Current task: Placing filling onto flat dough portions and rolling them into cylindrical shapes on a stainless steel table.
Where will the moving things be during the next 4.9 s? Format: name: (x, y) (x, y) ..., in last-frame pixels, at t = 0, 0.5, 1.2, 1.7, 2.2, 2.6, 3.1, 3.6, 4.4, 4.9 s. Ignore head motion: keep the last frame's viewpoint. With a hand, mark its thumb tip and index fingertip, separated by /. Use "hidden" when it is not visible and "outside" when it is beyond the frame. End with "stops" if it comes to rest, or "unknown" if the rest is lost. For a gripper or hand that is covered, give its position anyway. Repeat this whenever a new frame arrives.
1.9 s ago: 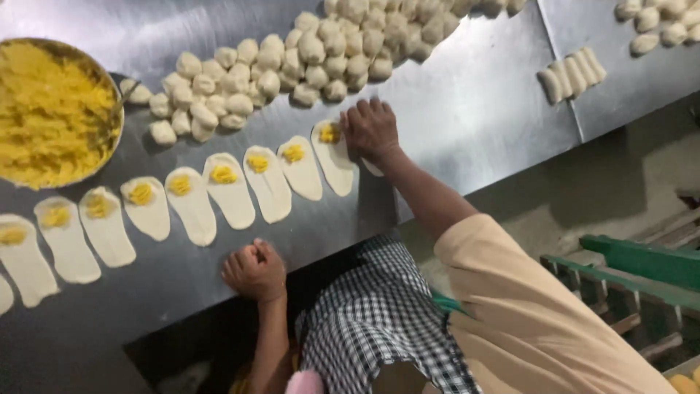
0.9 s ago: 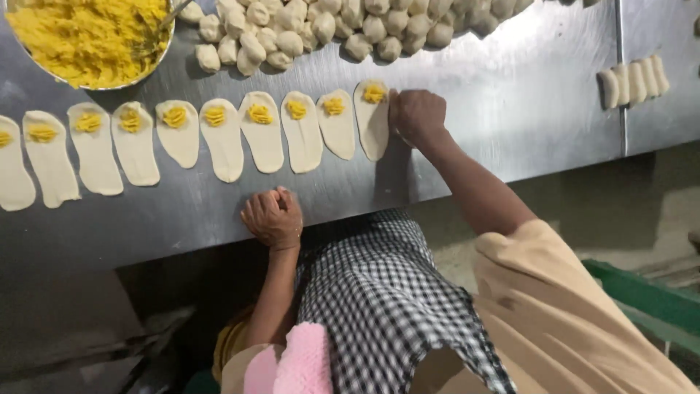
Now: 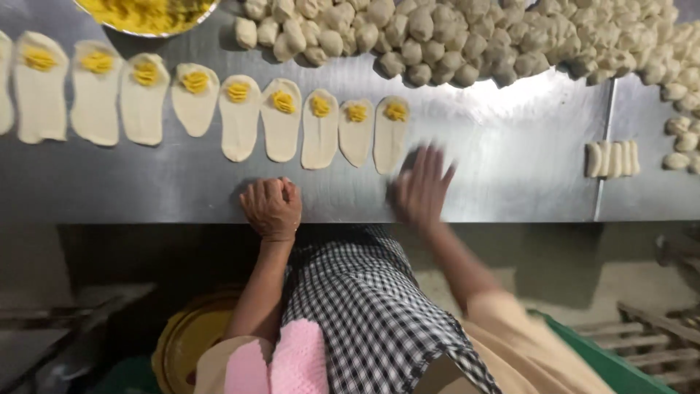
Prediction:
filled dough piece: (410, 167) (409, 180) (633, 160) stops
filled dough piece: (390, 134) (390, 134) (390, 134) (420, 156) (429, 159) (428, 145) (421, 154) (424, 164) (428, 168) (424, 163)
left hand: (284, 177)/(279, 188) (284, 176)/(279, 189) (405, 146)/(407, 143) (446, 127)/(452, 124) (449, 155)/(448, 136) (444, 148)/(438, 146) (379, 180)/(371, 188) (295, 191)/(290, 206) (292, 185)/(287, 205) (292, 183)/(288, 198)
right hand: (401, 178)/(424, 152) (422, 191)/(428, 172) (589, 149)/(604, 134) (466, 128)/(465, 122) (464, 156)/(471, 136) (447, 167)/(451, 153) (445, 107)/(447, 104) (431, 104)/(438, 116) (431, 113)/(435, 132) (427, 115)/(433, 132)

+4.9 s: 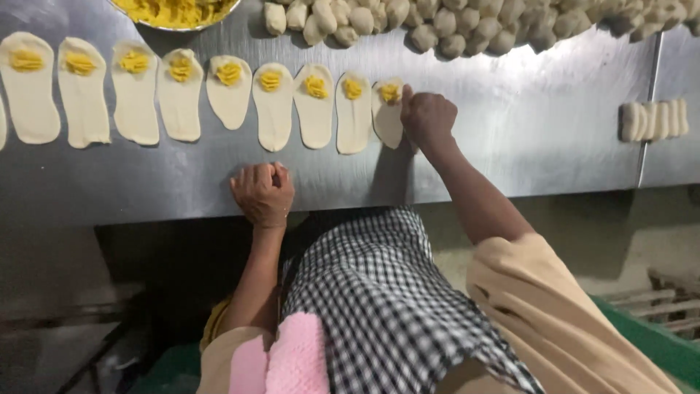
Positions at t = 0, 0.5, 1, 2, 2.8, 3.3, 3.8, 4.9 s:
filled dough piece: (413, 142) (417, 169) (421, 195) (564, 152) (647, 136) stops
filled dough piece: (387, 113) (387, 113) (387, 113) (387, 113) (387, 113) (427, 137) (422, 140) (394, 150)
left hand: (275, 162)/(271, 177) (278, 162)/(273, 180) (279, 168)/(275, 183) (286, 170)/(286, 182) (457, 99)/(467, 86) (446, 133)/(451, 126) (450, 135)/(444, 122) (235, 178)/(226, 190)
right hand: (411, 90)/(417, 108) (409, 104)/(414, 114) (395, 211)/(415, 179) (606, 154)/(623, 143) (527, 118)/(521, 106) (486, 126)/(486, 119) (462, 138)/(472, 126) (374, 103)/(384, 103)

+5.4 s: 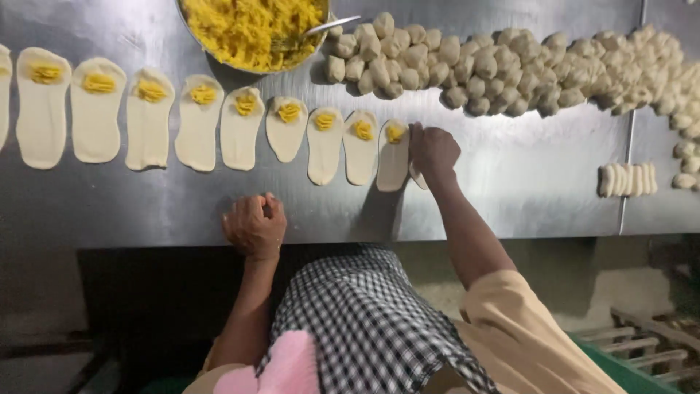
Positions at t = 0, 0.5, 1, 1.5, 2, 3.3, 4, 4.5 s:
filled dough piece: (418, 175) (418, 169) (418, 162) (419, 180) (420, 198) (625, 161) (647, 172) (647, 172)
filled dough piece: (393, 155) (393, 155) (393, 155) (393, 155) (393, 155) (393, 155) (410, 155) (413, 160)
left hand: (265, 189)/(262, 201) (270, 182)/(265, 198) (270, 180)/(267, 195) (270, 180)/(266, 195) (269, 182)/(266, 198) (360, 188)/(356, 196) (455, 134)/(466, 122) (450, 167)/(460, 158)
right hand: (420, 114)/(425, 128) (416, 115)/(420, 135) (417, 110)/(422, 127) (420, 119)/(423, 130) (397, 212)/(418, 183) (649, 174)/(661, 170) (484, 137)/(480, 129) (474, 172)/(472, 160)

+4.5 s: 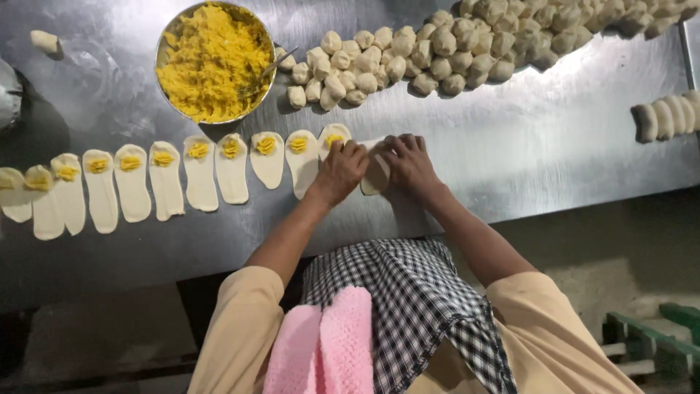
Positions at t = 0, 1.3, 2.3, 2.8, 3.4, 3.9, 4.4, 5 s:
filled dough piece: (374, 167) (362, 166) (368, 177) (359, 176) (359, 178) hidden hidden (394, 193)
left hand: (361, 167)/(364, 156) (317, 180)/(304, 188) (237, 214)/(237, 229) (241, 209)/(241, 224) (245, 208)/(243, 220) (244, 205)/(242, 218) (242, 203)/(242, 218) (248, 203)/(247, 216)
right hand: (387, 167)/(379, 156) (354, 118)/(356, 108) (346, 120)/(362, 139) (349, 120)/(360, 127) (352, 133)/(362, 138) (357, 154)/(368, 166) (350, 212)/(372, 183) (403, 204)/(401, 184)

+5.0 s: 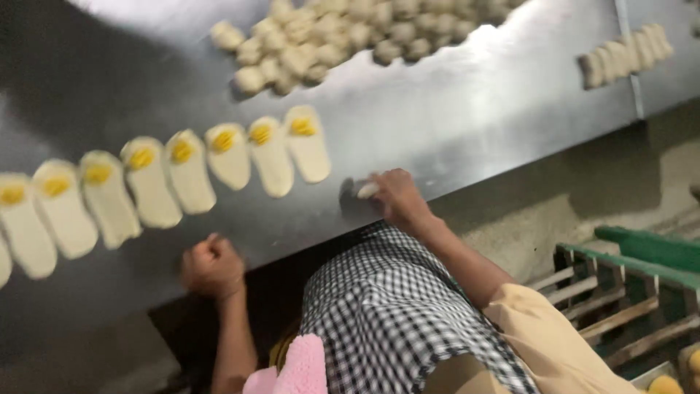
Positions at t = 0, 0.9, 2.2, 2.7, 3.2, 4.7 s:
filled dough piece: (369, 189) (623, 67) (612, 53) stops
filled dough piece: (307, 143) (307, 143) (346, 161) (339, 158) (354, 150) (367, 146)
left hand: (212, 233)/(216, 247) (285, 170)/(282, 167) (335, 148)/(328, 139) (339, 149)/(330, 150) (352, 144)/(347, 144) (240, 219)/(236, 229)
right hand: (378, 196)/(371, 176) (617, 71)/(610, 73) (354, 149)/(359, 138) (352, 151)/(354, 142) (366, 143)/(371, 136) (333, 89)/(347, 99)

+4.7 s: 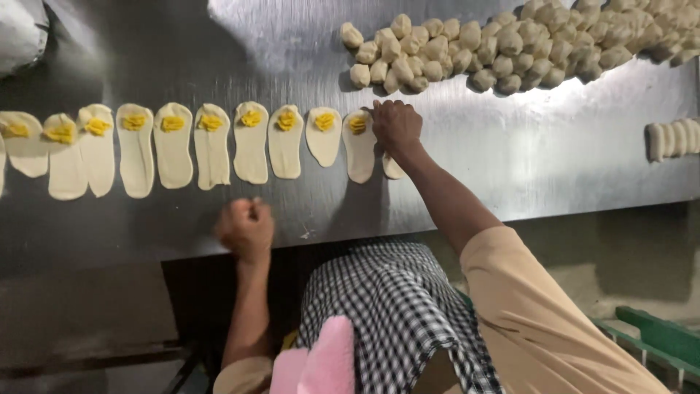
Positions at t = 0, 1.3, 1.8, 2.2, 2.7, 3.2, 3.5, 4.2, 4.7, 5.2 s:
filled dough piece: (392, 164) (383, 161) (385, 166) hidden hidden hidden (399, 181) (681, 126) outside outside
filled dough piece: (359, 146) (359, 146) (359, 146) (359, 146) (359, 146) (359, 146) (359, 146) (359, 146) (359, 146) (390, 167)
left hand: (258, 200)/(253, 208) (240, 197)/(237, 212) (243, 196)/(240, 210) (243, 198)/(240, 213) (237, 197)/(233, 210) (243, 196)/(240, 209) (252, 196)/(248, 207) (251, 234)/(253, 245) (372, 140)/(378, 129) (370, 130)/(375, 130)
right hand: (375, 105)/(385, 117) (377, 123)/(385, 139) (370, 120)/(380, 134) (375, 129)/(382, 147) (357, 189)/(376, 160) (376, 96)/(404, 66) (400, 193)/(402, 170) (677, 134)/(684, 133) (481, 159)/(471, 147) (399, 129)/(397, 124)

